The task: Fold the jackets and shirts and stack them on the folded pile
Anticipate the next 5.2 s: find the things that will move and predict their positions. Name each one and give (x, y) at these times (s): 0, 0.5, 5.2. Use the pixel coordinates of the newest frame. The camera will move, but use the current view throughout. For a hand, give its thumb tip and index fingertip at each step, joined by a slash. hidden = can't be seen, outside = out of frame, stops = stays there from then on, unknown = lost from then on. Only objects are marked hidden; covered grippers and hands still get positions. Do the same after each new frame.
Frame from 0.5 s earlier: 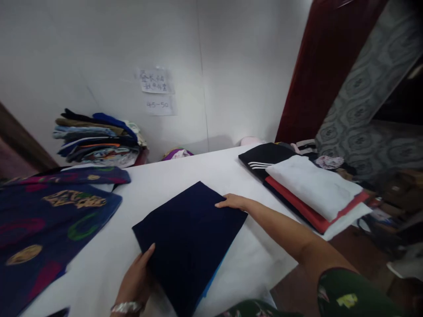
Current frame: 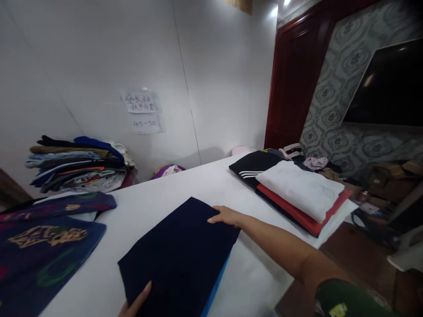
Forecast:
folded navy garment: (180, 257) (189, 244) (258, 166)
patterned blue denim shirt: (40, 251) (40, 251) (154, 265)
right hand: (210, 223)/(207, 217) (221, 207)/(218, 206) (234, 226)/(229, 219)

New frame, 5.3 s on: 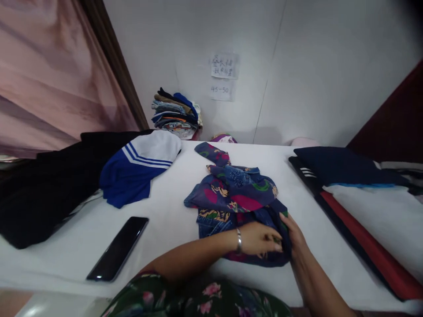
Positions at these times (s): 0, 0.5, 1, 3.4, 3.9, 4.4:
patterned blue denim shirt: (238, 203) (242, 209) (250, 206) hidden hidden (244, 192)
left hand: (278, 245)/(282, 240) (226, 203)/(231, 202) (311, 296)/(305, 279) unknown
right hand: (278, 213)/(273, 204) (278, 217)/(276, 210) (271, 186)/(275, 186) unknown

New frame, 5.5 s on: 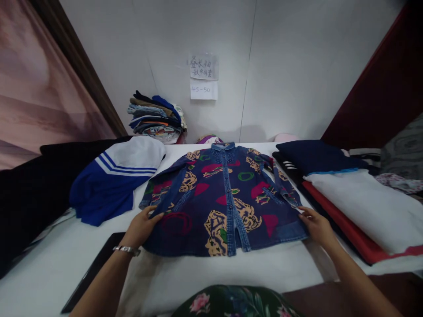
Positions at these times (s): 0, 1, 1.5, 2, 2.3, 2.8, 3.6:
left hand: (163, 212)/(160, 207) (157, 204)/(151, 207) (150, 199)/(144, 201) unknown
right hand: (299, 215)/(295, 209) (247, 212)/(244, 200) (247, 213)/(245, 203) (247, 211)/(245, 203) (280, 190)/(278, 184) (281, 198)/(283, 197) (308, 145)/(305, 142)

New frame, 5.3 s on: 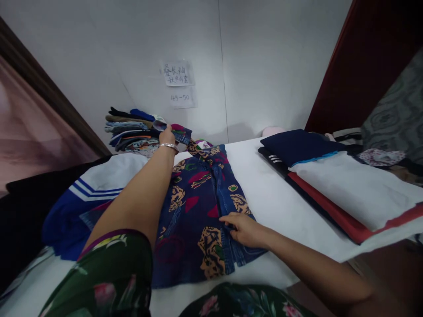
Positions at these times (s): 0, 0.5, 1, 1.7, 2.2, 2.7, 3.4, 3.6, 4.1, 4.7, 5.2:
right hand: (235, 233)/(217, 221) (231, 230)/(220, 225) (231, 261)/(221, 247) (235, 245)/(229, 246) (221, 243)/(211, 240) (244, 225)/(244, 216) (256, 236)/(251, 219) (257, 234)/(252, 216) (263, 248)/(262, 253) (263, 255)/(260, 256) (267, 265)/(266, 273)

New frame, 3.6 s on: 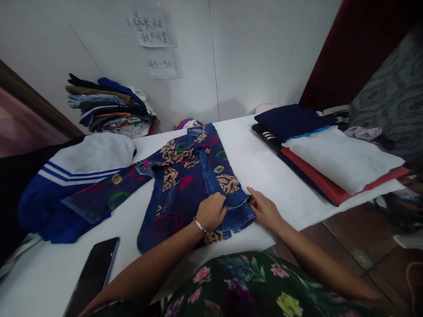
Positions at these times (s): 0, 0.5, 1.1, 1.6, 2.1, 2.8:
left hand: (226, 211)/(225, 204) (216, 208)/(220, 208) (213, 221)/(219, 223) (210, 228)/(216, 229) (229, 214)/(227, 195) (231, 219)/(227, 195)
right hand: (250, 206)/(245, 191) (256, 217)/(255, 221) (256, 223)/(253, 224) (259, 230)/(258, 236) (222, 201)/(219, 184) (201, 162)/(205, 153)

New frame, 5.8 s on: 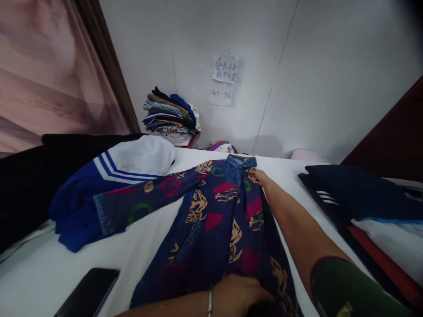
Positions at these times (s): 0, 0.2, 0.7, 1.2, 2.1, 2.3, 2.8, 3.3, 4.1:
left hand: (263, 315)/(279, 302) (253, 242)/(256, 239) (236, 190)/(235, 194) unknown
right hand: (248, 167)/(246, 170) (250, 168)/(247, 171) (253, 166)/(250, 168) (248, 167)/(248, 169) (239, 172)/(245, 167) (240, 173)/(245, 169) (252, 212)/(252, 201) (283, 316)/(273, 277) outside/(290, 300)

